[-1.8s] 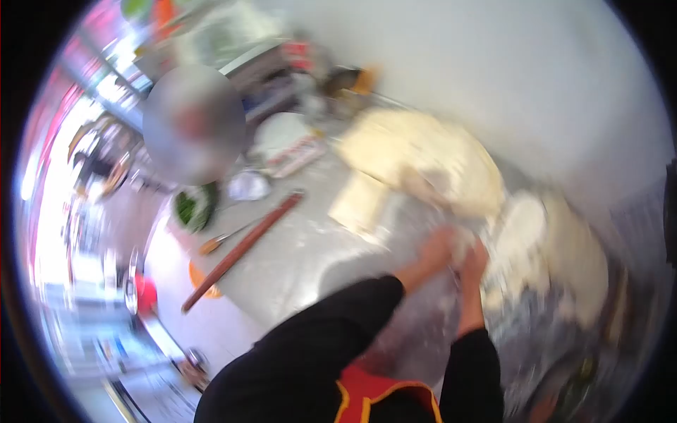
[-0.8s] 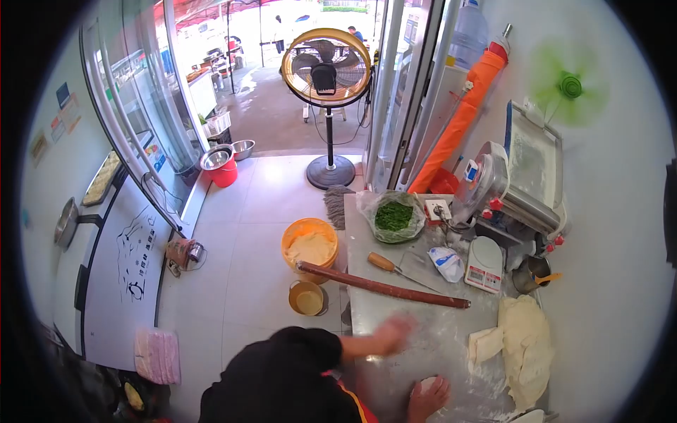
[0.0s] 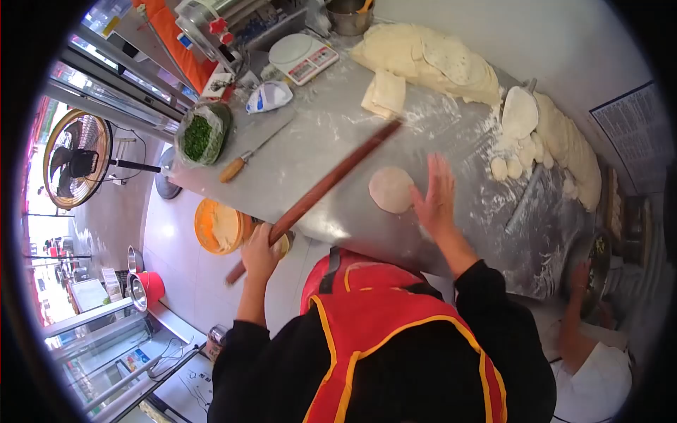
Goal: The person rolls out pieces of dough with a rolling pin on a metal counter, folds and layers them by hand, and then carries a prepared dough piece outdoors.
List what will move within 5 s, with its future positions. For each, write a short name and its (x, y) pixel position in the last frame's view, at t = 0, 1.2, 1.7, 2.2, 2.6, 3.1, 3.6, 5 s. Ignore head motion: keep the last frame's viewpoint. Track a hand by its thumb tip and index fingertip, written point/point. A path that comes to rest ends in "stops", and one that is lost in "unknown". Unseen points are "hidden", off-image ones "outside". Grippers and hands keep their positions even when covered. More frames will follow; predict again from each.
long wooden rolling pin: (314, 196) (382, 197) (380, 221) (388, 196) (394, 181) (392, 186) (381, 224) (381, 183)
round flat dough with green flecks: (391, 189) (391, 189) (364, 187) (406, 172) (406, 172) (406, 172) (386, 185) (391, 182)
left hand: (277, 242)/(270, 230) (339, 198)/(334, 176) (338, 234)/(340, 220) (358, 174)/(348, 146) (362, 151)/(356, 125) (357, 166)/(349, 141) (336, 231)/(337, 216) (348, 199)/(344, 179)
right hand: (414, 189)/(431, 158) (438, 192)/(445, 174) (346, 171)/(353, 162) (452, 189)/(464, 174) (450, 178)/(463, 159) (447, 188)/(460, 170) (375, 166)/(378, 158) (430, 170)/(436, 159)

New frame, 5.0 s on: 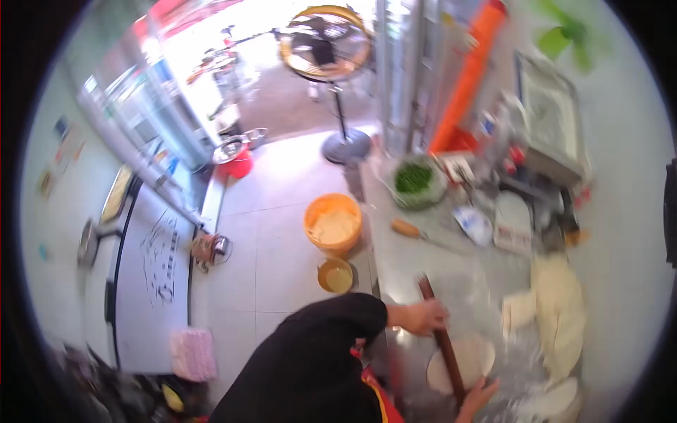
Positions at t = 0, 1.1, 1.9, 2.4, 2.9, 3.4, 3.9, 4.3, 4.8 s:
long wooden rolling pin: (446, 349) hidden (437, 352) (421, 360) (421, 354) (410, 352) (413, 381) (433, 366) (443, 389)

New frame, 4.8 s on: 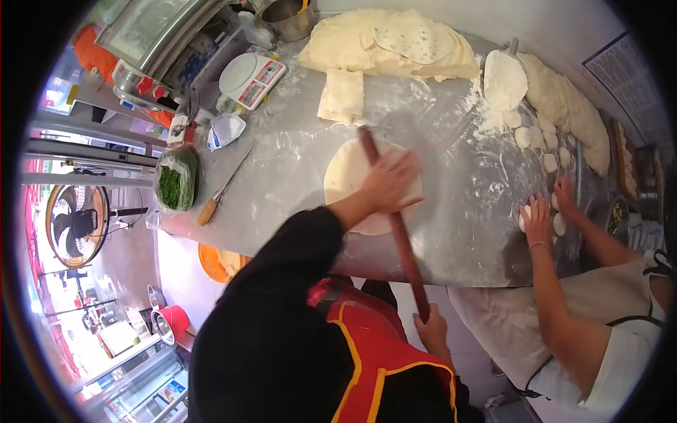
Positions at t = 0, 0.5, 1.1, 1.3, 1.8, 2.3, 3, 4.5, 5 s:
long wooden rolling pin: (398, 224) (352, 239) (425, 226) (410, 225) (394, 213) (356, 169) (367, 220) (256, 201) (251, 175)
round flat dough with green flecks: (368, 185) (368, 185) (368, 185) (368, 185) (368, 185) (368, 185) (368, 185) (390, 176) (291, 202)
left hand: (421, 198)/(421, 163) (349, 221)/(347, 185) (470, 202)/(477, 173) (437, 205)/(440, 174) (366, 203)/(375, 180) (288, 161)/(272, 139) (308, 220)/(292, 196) (253, 258)/(239, 254) (318, 178)/(313, 162)
right hand: (414, 316)/(425, 311) (377, 314)/(389, 309) (415, 315)/(423, 312) (414, 316)/(422, 310) (446, 270)/(456, 267) (399, 121)/(403, 96) (420, 183)/(422, 159) (415, 170)/(425, 166) (367, 204)/(366, 189)

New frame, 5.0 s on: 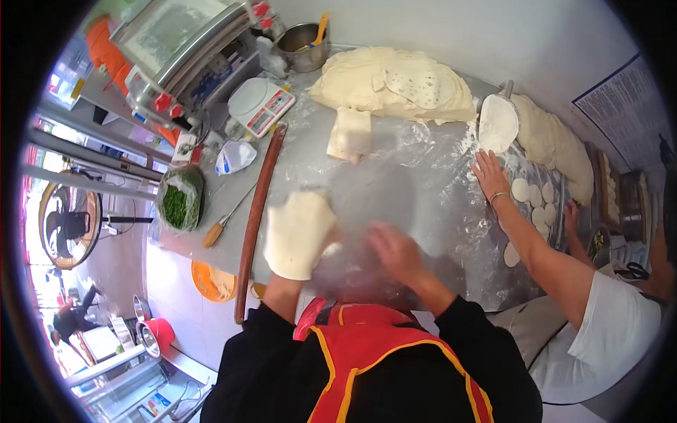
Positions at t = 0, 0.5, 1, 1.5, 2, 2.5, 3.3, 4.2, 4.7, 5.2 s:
round flat dough with green flecks: (298, 233) (415, 94) (423, 92) stops
folded dough piece: (350, 133) (350, 133) (355, 130) (383, 132) (404, 178) (396, 226) (399, 226) (385, 217) (388, 227) (388, 227)
left hand: (331, 215)/(326, 200) (395, 88)/(382, 79) (352, 127)/(335, 119) (367, 127)/(368, 121) (391, 169)/(387, 167) (401, 213)/(399, 189) (395, 239)/(397, 220) (345, 218)/(339, 209) (378, 234)/(383, 221) (381, 222)/(378, 215)
right hand: (375, 242)/(374, 228) (458, 181)/(474, 169) (387, 167)/(394, 146) (389, 131)/(387, 127) (412, 177)/(408, 175) (397, 207)/(407, 188) (408, 233)/(406, 218) (400, 227)/(408, 231) (392, 236)/(393, 223) (412, 244)/(413, 235)

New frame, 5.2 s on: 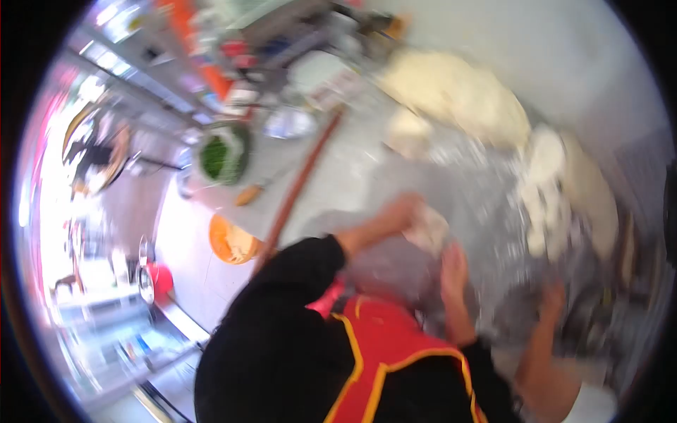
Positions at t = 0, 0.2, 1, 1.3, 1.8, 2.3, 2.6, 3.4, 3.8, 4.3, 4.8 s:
folded dough piece: (426, 228) (437, 222) (419, 190) (418, 192) (420, 190) (404, 225) (401, 228) (491, 198) (415, 199) (412, 231) (420, 235)
left hand: (422, 222)/(420, 214) (422, 223)/(423, 215) (417, 208)/(415, 190) (417, 208)/(416, 188) (415, 210)/(413, 189) (389, 235)/(376, 207) (395, 242)/(383, 209) (416, 154)/(426, 139) (389, 162)/(403, 147) (407, 231)/(414, 207) (419, 222)/(419, 211)
right hand: (444, 251)/(447, 243) (446, 233)/(436, 230) (423, 199)/(418, 199) (425, 212)/(424, 204) (425, 181)/(419, 184) (417, 235)/(424, 230) (402, 231)/(411, 215) (474, 186)/(493, 178) (406, 199)/(412, 177) (409, 222)/(423, 202) (423, 228)/(437, 211)

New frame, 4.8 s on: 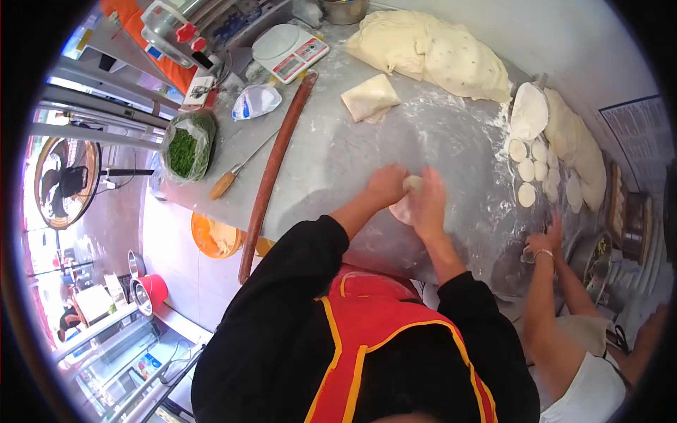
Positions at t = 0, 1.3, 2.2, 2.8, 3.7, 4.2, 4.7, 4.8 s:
long wooden rolling pin: (271, 171) (372, 226) (382, 204) (394, 229) (371, 213) (383, 137) (375, 191) (375, 205)
folded dough piece: (407, 199) (394, 187) (394, 187) (444, 121) (396, 193) (396, 193) (401, 169) (392, 172)
left hand: (406, 187)/(404, 176) (339, 233)/(339, 215) (337, 203)/(335, 180) (324, 231)/(323, 221) (330, 217)/(326, 195) (351, 98)/(340, 72) (333, 206)/(332, 194) (333, 225)/(332, 211)
right hand: (412, 193)/(424, 173) (438, 243)/(446, 226) (427, 207)/(441, 189) (436, 136)/(445, 129) (435, 225)/(447, 204) (449, 117)/(462, 100) (398, 147)/(406, 137) (378, 159)/(381, 148)

